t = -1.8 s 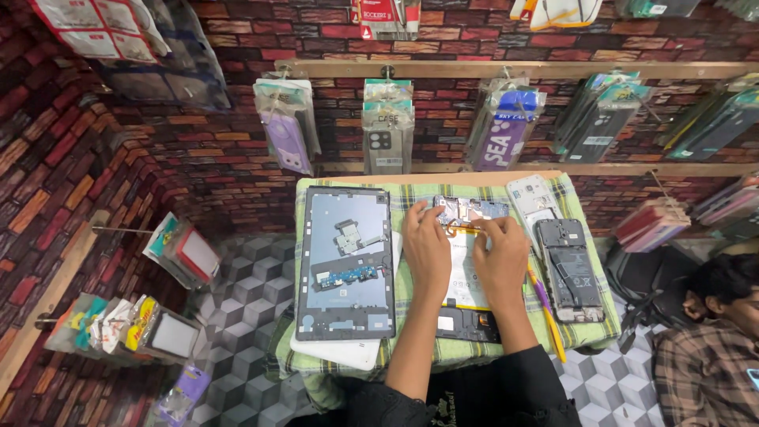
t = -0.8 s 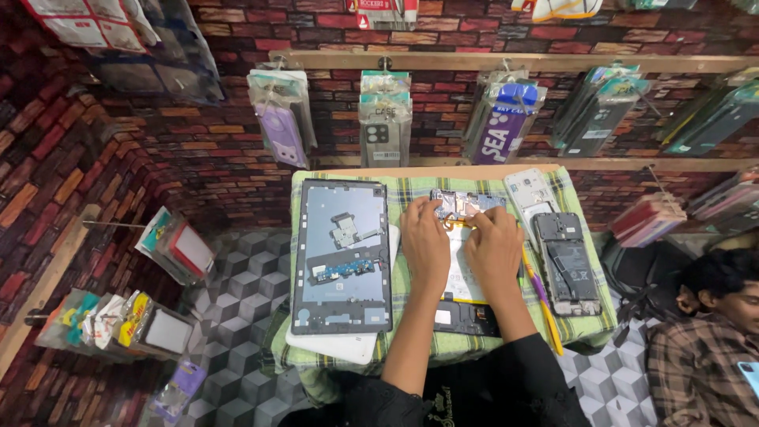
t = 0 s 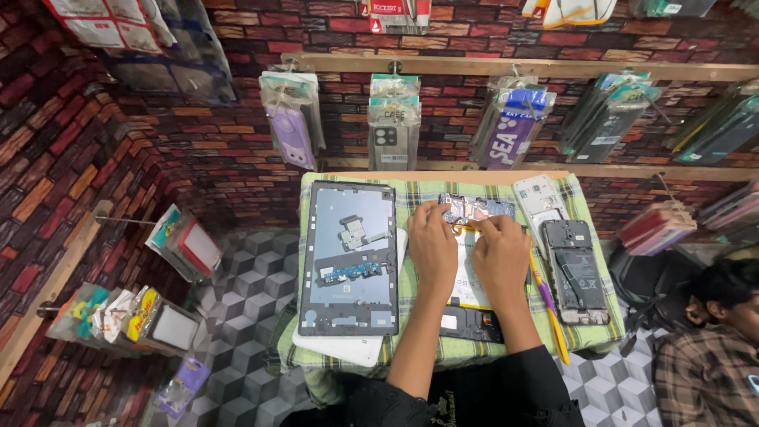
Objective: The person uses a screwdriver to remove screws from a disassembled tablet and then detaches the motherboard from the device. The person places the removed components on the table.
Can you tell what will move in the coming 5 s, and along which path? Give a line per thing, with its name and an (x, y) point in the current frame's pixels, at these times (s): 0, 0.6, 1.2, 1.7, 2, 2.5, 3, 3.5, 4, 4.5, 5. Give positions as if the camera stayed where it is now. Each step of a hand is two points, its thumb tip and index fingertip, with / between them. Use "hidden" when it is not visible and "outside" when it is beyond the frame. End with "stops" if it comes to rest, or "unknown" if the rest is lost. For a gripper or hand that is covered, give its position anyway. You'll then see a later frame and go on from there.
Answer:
right hand: (485, 236)/(472, 223) (482, 233)/(471, 221) (472, 234)/(458, 214) (469, 235)/(453, 215) (467, 234)/(452, 216) (467, 233)/(452, 215) (461, 224)/(461, 214) (460, 224)/(459, 218) (459, 226)/(453, 217) (454, 228)/(450, 218) (443, 226)/(446, 218)

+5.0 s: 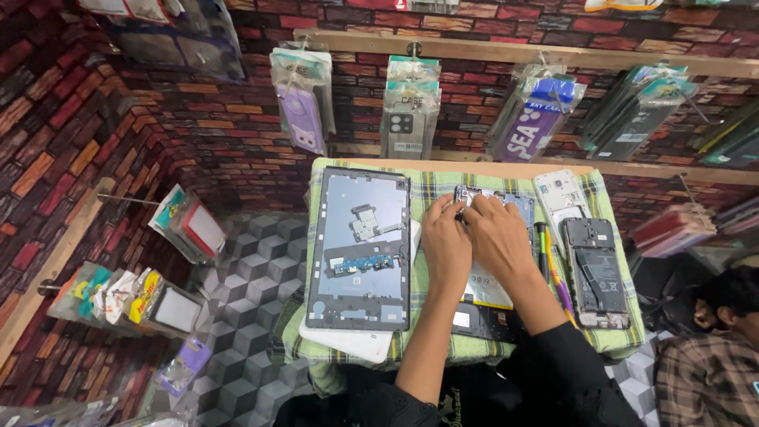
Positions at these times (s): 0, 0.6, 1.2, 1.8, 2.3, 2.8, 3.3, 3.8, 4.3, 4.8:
green and black screwdriver: (542, 253) (542, 253) (541, 253) (564, 250) (538, 210) (526, 213) (514, 200) (520, 201) (519, 204) (522, 207)
right hand: (463, 224)/(468, 217) (455, 224)/(461, 216) (551, 253)/(549, 243) (561, 255)/(564, 244) (518, 209)/(521, 203) (510, 213)/(511, 207) (501, 205)/(500, 201) (501, 201)/(506, 198) stops

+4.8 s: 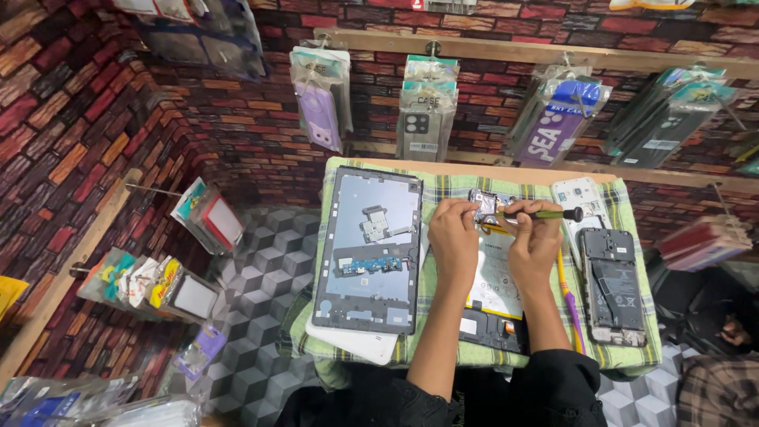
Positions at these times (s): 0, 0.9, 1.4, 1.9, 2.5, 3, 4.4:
green and black screwdriver: (541, 215) (587, 224) (580, 231) (542, 242) (564, 252) stops
blue tablet motherboard with metal shields: (503, 206) (511, 214) (510, 215) (510, 213) (515, 219) stops
left hand: (470, 211)/(475, 207) (483, 218)/(480, 216) (490, 223)/(487, 213) (484, 221)/(480, 211) (480, 221)/(477, 213) (473, 202)/(473, 200) (481, 221)/(471, 208)
right hand: (519, 211)/(527, 208) (573, 212)/(575, 210) (568, 213)/(570, 212) (556, 251)/(554, 218) (570, 256)/(577, 235) stops

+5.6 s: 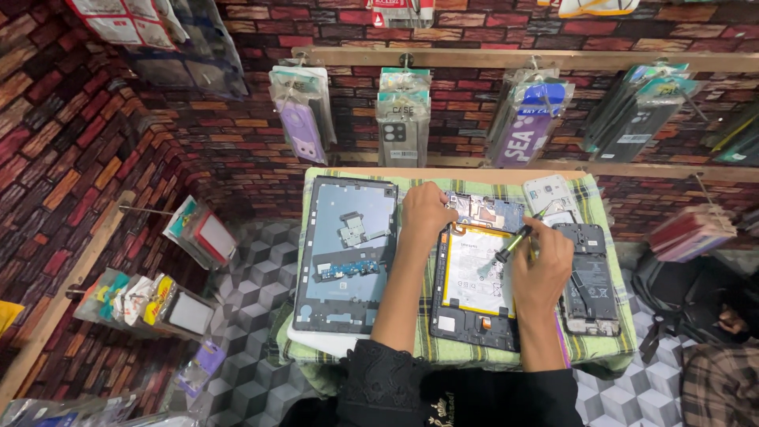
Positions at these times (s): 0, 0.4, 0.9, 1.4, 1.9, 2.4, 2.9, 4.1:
green and black screwdriver: (519, 237) (520, 237) (518, 240) (514, 257) (491, 257) (496, 255) (494, 256) (501, 257)
right hand: (525, 240)/(528, 220) (526, 240)/(527, 220) (525, 242)/(527, 220) (501, 249)/(502, 234) (484, 256)/(480, 246) (490, 247)/(481, 244) (491, 250)/(482, 245) (497, 249)/(486, 244)

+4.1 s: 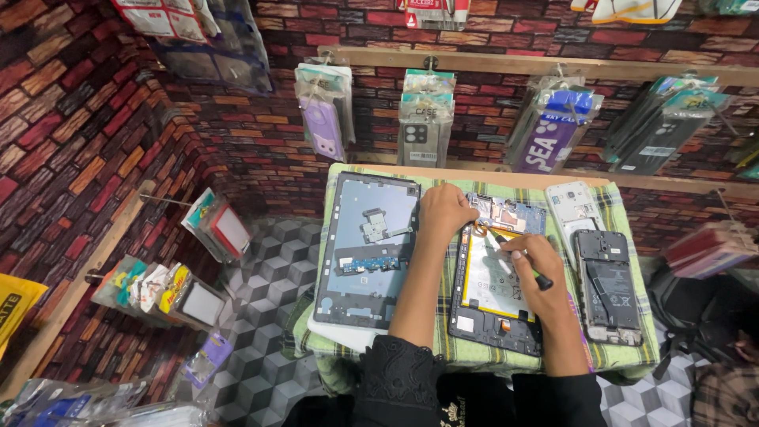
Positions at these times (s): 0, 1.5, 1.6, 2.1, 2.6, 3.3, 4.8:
green and black screwdriver: (522, 261) (514, 263) (517, 253) (516, 241) (523, 246) (506, 244) (509, 253)
left hand: (476, 216)/(464, 215) (467, 224)/(459, 222) (468, 224)/(458, 221) (470, 219)/(463, 214) (470, 219)/(462, 217) (466, 214)/(461, 214) (472, 236)/(465, 220)
right hand: (518, 253)/(507, 248) (508, 258)/(496, 255) (511, 248)/(498, 248) (513, 224)/(496, 230) (522, 229)/(505, 229) (508, 229)/(497, 235) (515, 237)/(503, 236)

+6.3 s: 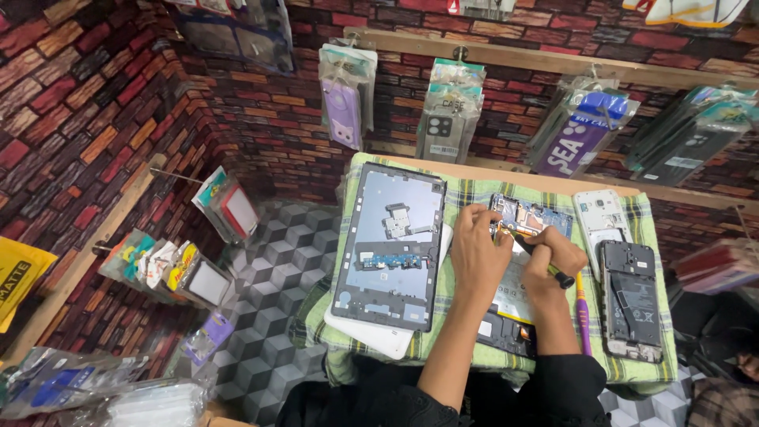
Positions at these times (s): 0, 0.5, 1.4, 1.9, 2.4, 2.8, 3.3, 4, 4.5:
green and black screwdriver: (541, 260) (551, 226) (557, 222) (550, 222) (545, 216) (544, 224) (535, 224) stops
right hand: (547, 243)/(533, 241) (533, 222)/(547, 215) (540, 217)/(542, 217) (532, 217)/(534, 217) (526, 211)/(528, 210) (523, 216)/(527, 217) (520, 218)/(520, 218) stops

